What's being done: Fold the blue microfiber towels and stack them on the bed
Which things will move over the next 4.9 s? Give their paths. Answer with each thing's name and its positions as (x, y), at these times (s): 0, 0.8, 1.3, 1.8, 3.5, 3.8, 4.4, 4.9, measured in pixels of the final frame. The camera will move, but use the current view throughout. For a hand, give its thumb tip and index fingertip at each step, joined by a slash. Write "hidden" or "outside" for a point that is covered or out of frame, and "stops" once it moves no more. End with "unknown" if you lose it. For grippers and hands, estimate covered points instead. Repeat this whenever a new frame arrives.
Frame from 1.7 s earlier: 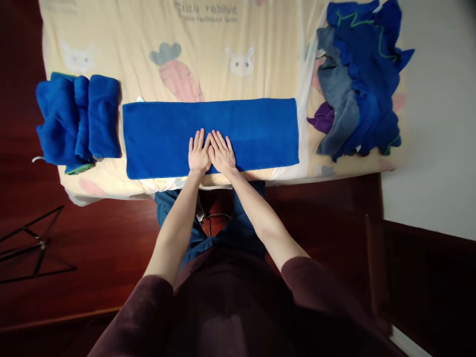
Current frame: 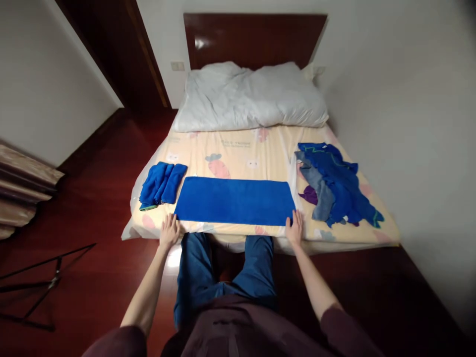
blue microfiber towel: (234, 200) (234, 200) (234, 200) (234, 200) (234, 198) (234, 198) (225, 189) (233, 180)
left hand: (182, 226)/(177, 216) (236, 248)/(236, 246) (238, 226)/(239, 225) (238, 220)/(236, 230) (237, 220)/(236, 230) (237, 220)/(235, 229) (191, 173)/(187, 177) (192, 147)/(189, 150)
right hand: (287, 220)/(290, 212) (255, 266)/(251, 255) (256, 266)/(253, 256) (256, 244)/(254, 246) (236, 173)/(237, 173) (237, 172)/(238, 171) (259, 152)/(267, 155) (279, 156)/(288, 158)

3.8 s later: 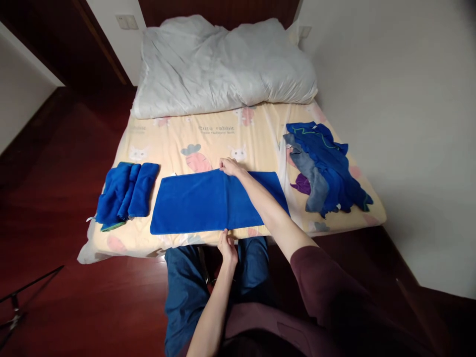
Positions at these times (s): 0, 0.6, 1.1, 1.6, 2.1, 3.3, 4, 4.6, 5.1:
blue microfiber towel: (220, 201) (205, 206) (213, 201) (230, 214) (220, 181) (219, 202) (220, 210) stops
left hand: (226, 228)/(225, 238) (149, 195)/(147, 198) (135, 159)/(134, 162) (154, 187)/(149, 181) (170, 132)/(162, 137) unknown
right hand: (221, 168)/(221, 167) (248, 152)/(258, 152) (281, 163)/(289, 160) (300, 176)/(308, 173) (267, 135)/(279, 136) (253, 227)/(259, 228) (252, 229)/(258, 229) (240, 179)/(246, 181) (240, 173)/(247, 174)

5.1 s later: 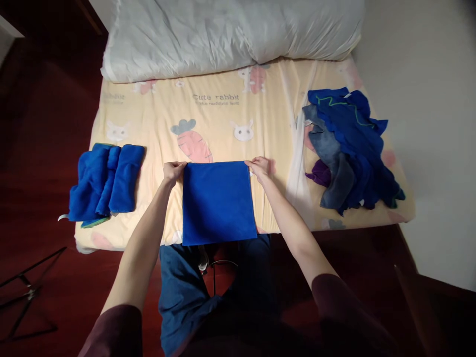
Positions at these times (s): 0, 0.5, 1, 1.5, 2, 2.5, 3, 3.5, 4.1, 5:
left hand: (187, 163)/(184, 165) (192, 167)/(190, 165) (190, 163)/(186, 163) (212, 177)/(212, 165) (206, 177)/(202, 162) (196, 205)/(192, 189) (212, 222)/(214, 204) (184, 247)/(181, 228) (178, 255)/(179, 247) (185, 250)/(187, 239)
right hand: (244, 160)/(252, 162) (242, 163)/(244, 162) (242, 161)/(244, 159) (213, 177)/(211, 165) (233, 172)/(238, 157) (234, 194)/(236, 180) (220, 217)/(219, 201) (259, 227)/(257, 213) (259, 238)/(258, 234) (252, 240)/(249, 233)

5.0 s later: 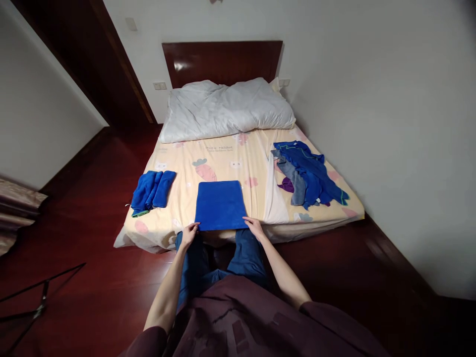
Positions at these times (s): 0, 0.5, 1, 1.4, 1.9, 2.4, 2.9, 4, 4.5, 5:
left hand: (199, 225)/(200, 223) (198, 228)/(201, 221) (197, 230)/(203, 224) (198, 228)/(205, 222) (199, 218)/(200, 219) (199, 217)/(198, 222) (200, 218)/(198, 224) (199, 231)/(198, 221) (204, 227)/(205, 215) (203, 223)/(206, 214)
right hand: (244, 221)/(242, 219) (247, 225)/(240, 217) (248, 225)/(237, 220) (245, 223)/(238, 218) (243, 215)/(243, 215) (243, 211)/(244, 214) (243, 212)/(244, 215) (253, 215)/(252, 211) (240, 221)/(238, 212) (242, 218)/(234, 213)

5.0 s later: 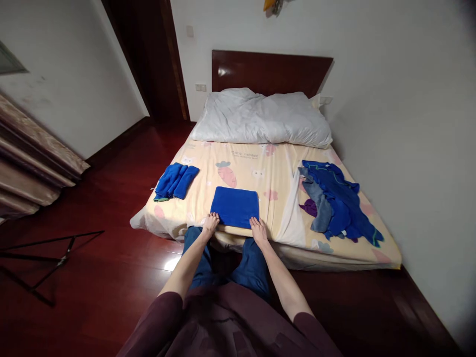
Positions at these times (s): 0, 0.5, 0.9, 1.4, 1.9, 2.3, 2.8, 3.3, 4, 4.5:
blue microfiber towel: (235, 207) (236, 214) (236, 213) (237, 214) (236, 212) (236, 212) (235, 218) stops
left hand: (216, 221)/(220, 214) (207, 230)/(216, 221) (211, 218)/(212, 219) (212, 217)/(212, 219) (218, 226)/(222, 216) (214, 225)/(221, 216) (210, 231)/(219, 223) (211, 223)/(212, 221) (211, 220)/(210, 219) (215, 225)/(219, 216)
right hand: (255, 227)/(248, 220) (258, 236)/(252, 227) (257, 222)/(257, 225) (257, 221)/(257, 224) (253, 230)/(251, 219) (252, 230)/(250, 219) (258, 236)/(249, 228) (256, 227)/(256, 227) (257, 223)/(256, 224) (252, 228)/(250, 217)

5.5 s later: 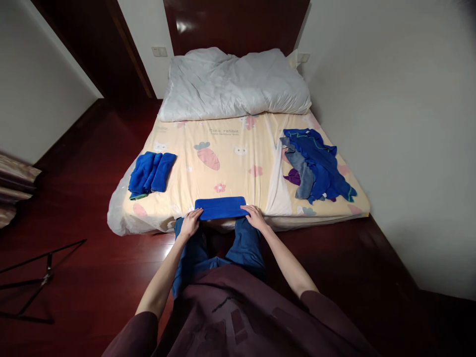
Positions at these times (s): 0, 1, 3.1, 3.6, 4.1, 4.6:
blue microfiber towel: (222, 208) (219, 204) (215, 206) (214, 195) (159, 172) (160, 178)
left hand: (196, 221)/(204, 210) (195, 204)/(195, 201) (202, 198)/(201, 200) (203, 179)/(201, 175) (158, 152)/(160, 154) (163, 167)/(159, 163)
right hand: (249, 216)/(240, 209) (243, 199)/(249, 207) (232, 207)/(228, 199) unknown

